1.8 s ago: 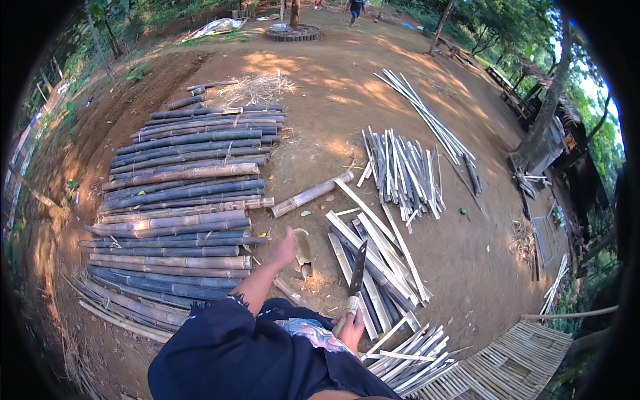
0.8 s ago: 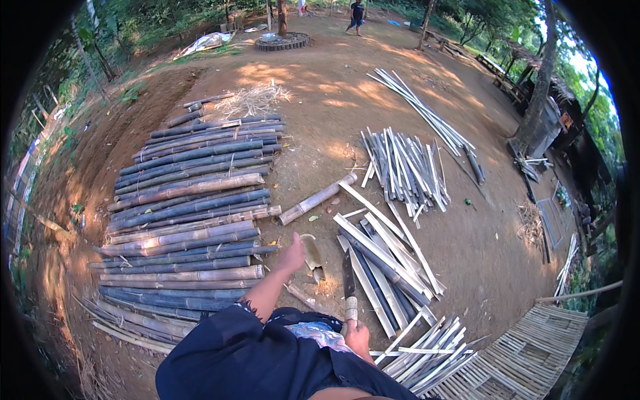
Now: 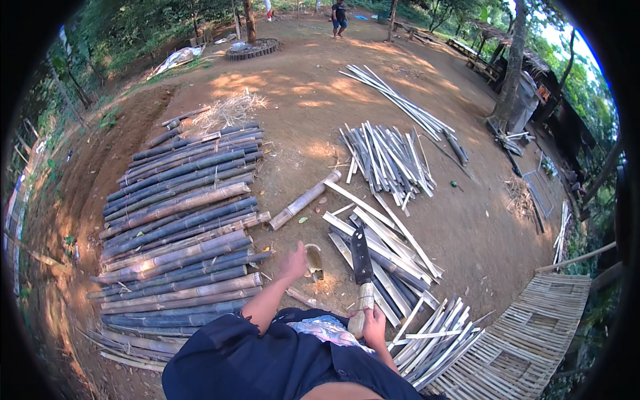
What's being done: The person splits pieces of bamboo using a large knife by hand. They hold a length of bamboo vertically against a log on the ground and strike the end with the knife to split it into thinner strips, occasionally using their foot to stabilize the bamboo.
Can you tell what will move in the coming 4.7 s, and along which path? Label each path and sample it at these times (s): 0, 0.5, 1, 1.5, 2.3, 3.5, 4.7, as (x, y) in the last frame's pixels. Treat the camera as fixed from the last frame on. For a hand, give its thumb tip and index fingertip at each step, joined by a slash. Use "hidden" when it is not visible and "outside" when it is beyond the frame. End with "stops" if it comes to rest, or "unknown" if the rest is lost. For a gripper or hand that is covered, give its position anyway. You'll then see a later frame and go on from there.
large knife with wooden handle: (363, 267) (371, 267) (376, 253) (346, 248) (330, 253) stops
wide split bamboo piece: (314, 260) (320, 265) (317, 257) (322, 256) (318, 260) (321, 271) (327, 268)
left hand: (304, 251)/(299, 247) (314, 266)/(310, 259) (311, 258)/(306, 253) (317, 255)/(311, 249) (315, 254)/(310, 255) (320, 263)/(320, 272) (319, 260)/(320, 269)
right hand: (367, 307)/(360, 306) (371, 304)/(362, 302) (378, 283)/(377, 287) (353, 286)/(357, 283) (333, 283)/(344, 277) (333, 285)/(341, 281) (330, 283)/(337, 281)

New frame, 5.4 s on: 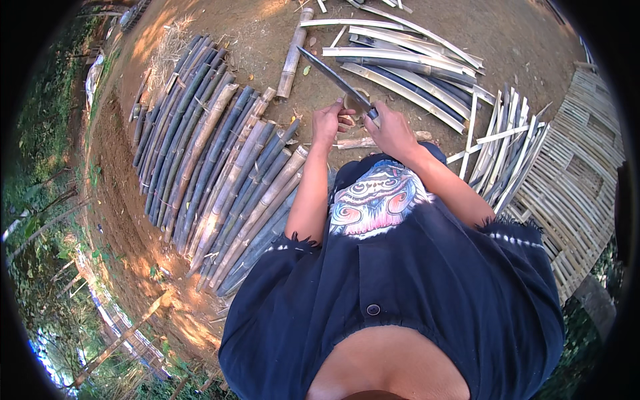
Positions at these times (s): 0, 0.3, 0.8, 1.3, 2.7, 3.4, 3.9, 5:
large knife with wooden handle: (341, 84) (341, 84) (345, 83) (348, 84) (345, 93) (354, 90) (360, 88) (372, 96)
left hand: (340, 98)/(348, 107) (340, 98)/(348, 106) (341, 99)/(351, 107) (350, 104)/(350, 103) (349, 102)/(354, 108) (350, 101)/(359, 113) (355, 102)/(367, 118) (370, 35)/(366, 20)
right hand: (366, 118)/(374, 111) (366, 118)/(374, 112) (368, 116)/(376, 111) (371, 114)/(380, 111) (371, 124)/(380, 118) (381, 125)/(386, 115) (385, 126)/(391, 115) (386, 126)/(392, 117)

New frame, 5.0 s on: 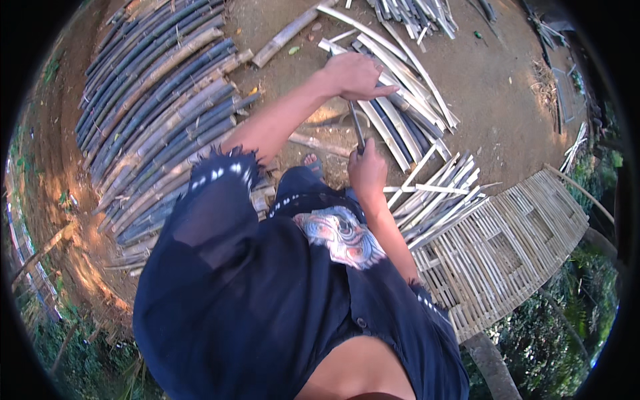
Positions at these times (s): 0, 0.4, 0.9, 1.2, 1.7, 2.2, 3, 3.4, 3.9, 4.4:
large knife with wooden handle: (356, 122) (357, 121) (334, 141) (336, 141) (338, 156) (334, 126) (328, 89) (296, 61) (298, 18) (383, 88)
wide split bamboo piece: (340, 108) (341, 109) (341, 147) (340, 144) (344, 155) (338, 155) (311, 97) (289, 79) (283, 82) (368, 100)
wooden log club: (328, 148) (328, 148) (328, 148) (328, 148) (328, 148) (328, 148) (328, 148) (328, 148) (343, 148) (373, 189)
left hand: (398, 76)/(403, 59) (394, 84)/(398, 62) (368, 93)/(370, 68) (360, 87)/(355, 69) (362, 96)/(358, 87) (346, 113)/(347, 102) (290, 103)/(285, 105) (267, 93)/(260, 86) (265, 66)/(262, 61) (347, 104)/(345, 99)
right hand: (354, 155)/(364, 149) (357, 151)/(366, 147) (345, 171)/(354, 165) (341, 167)/(352, 166) (342, 176)/(349, 171) (328, 189)/(340, 174) (288, 104)/(285, 113) (315, 139)/(318, 137) (343, 156)/(344, 151) (346, 217)/(349, 220)

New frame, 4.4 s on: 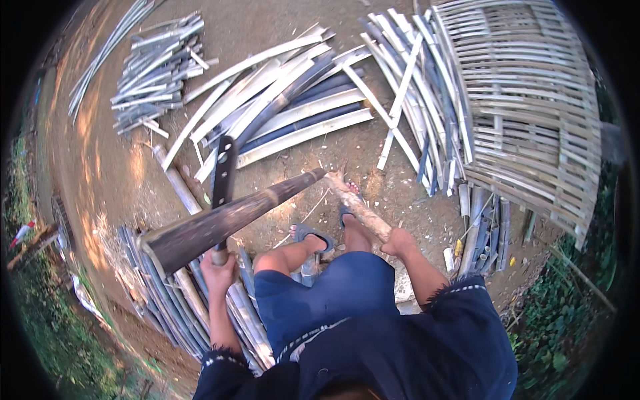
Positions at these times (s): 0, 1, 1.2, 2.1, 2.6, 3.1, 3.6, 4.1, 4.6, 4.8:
large knife with wooden handle: (222, 190) (324, 178) (328, 174) (350, 195) (358, 185) (341, 209) (342, 216) (348, 196) (345, 185) (346, 185)
wide split bamboo piece: (235, 215) (342, 170) (357, 160) (396, 192) (398, 160) (368, 170) (374, 183) (388, 169) (391, 153) (395, 158)
wooden log club: (362, 212) (375, 225) (387, 222) (519, 279) (412, 219) (415, 220) (403, 216) (447, 248) (430, 237) (418, 221)
left hand: (234, 251)/(228, 252) (290, 186)/(298, 177) (297, 187)/(304, 179) (324, 199)/(329, 193) (332, 183)/(336, 176) (317, 175)/(324, 162) (327, 185)/(330, 175) (331, 183)/(335, 172) (329, 179)/(331, 172) (327, 182)/(330, 175)
right hand: (386, 245)/(394, 237) (345, 290)/(374, 275) (360, 290)/(387, 272) (449, 273)/(495, 268) (398, 242)/(419, 226) (395, 234)/(418, 221) (405, 234)/(423, 222) (419, 237)/(443, 235) (412, 233)/(435, 229) (390, 225)/(414, 221)

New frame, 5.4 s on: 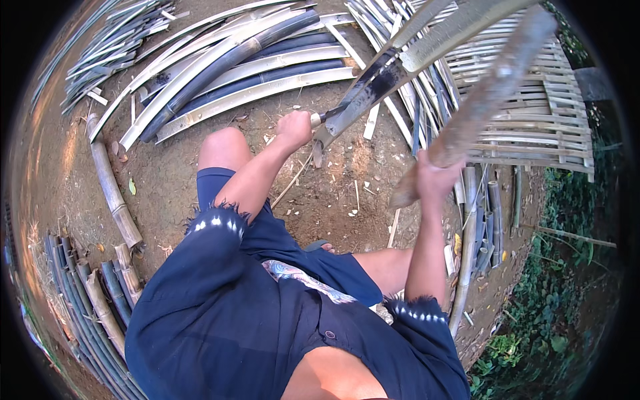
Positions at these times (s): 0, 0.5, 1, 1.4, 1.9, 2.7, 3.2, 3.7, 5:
large knife with wooden handle: (335, 112) (328, 124) (330, 121) (323, 136) (327, 140) (324, 149) (324, 149) (324, 149) (308, 138)
wide split bamboo piece: (410, 62) (412, 67) (425, 52) (436, 87) (449, 93) (418, 101) (453, 201) (438, 237) (463, 14)
narrow bamboo strip: hidden hidden hidden hidden (437, 69) (392, 69) (288, 46) outside hidden
wooden log club: (478, 108) (475, 120) (398, 146) (363, 161) stops
left hand: (305, 128)/(306, 124) (303, 139)/(302, 135) (311, 132)/(310, 130) (310, 136)/(308, 137) (308, 148)/(307, 149) (420, 46)/(415, 58) outside/(288, 6) unknown
right hand: (415, 153)/(441, 145) (423, 155)/(452, 149) (385, 166)/(402, 156) (357, 192)/(375, 181) (447, 84)/(463, 98) (415, 109)/(432, 103) (445, 198)/(446, 187) (424, 229)/(425, 211) (258, 164)/(270, 164)

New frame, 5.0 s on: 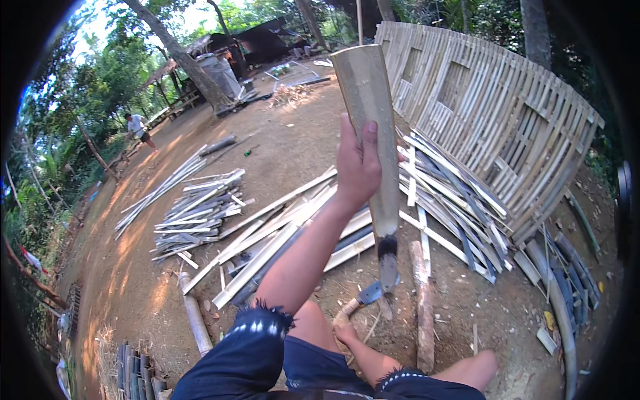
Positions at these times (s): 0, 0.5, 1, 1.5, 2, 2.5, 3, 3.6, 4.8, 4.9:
large knife with wooden handle: (367, 296) (362, 297) (363, 298) (366, 314) (404, 349) (403, 338) (482, 241) (426, 33) (452, 30) (464, 32)
wide split bamboo piece: (376, 160) (358, 151) (346, 148) (355, 167) (371, 165) (372, 164) (378, 176) (399, 179) (415, 171) (422, 170)
left hand: (368, 123)/(365, 119) (358, 138)/(355, 130) (344, 133)/(341, 130) (338, 124)/(336, 124) (359, 110)/(346, 104) (363, 110)/(354, 106) (368, 117)/(365, 117) (396, 150)/(394, 140) (415, 150)/(409, 136) (420, 150)/(413, 136)
right hand: (330, 327)/(342, 326) (330, 320)/(348, 319) (335, 320)/(353, 320) (360, 358)/(371, 356) (385, 381)/(396, 375) (401, 381)/(414, 371) (458, 313)/(470, 299) (467, 120)/(474, 97) (483, 120)/(494, 109) (493, 131)/(504, 118)

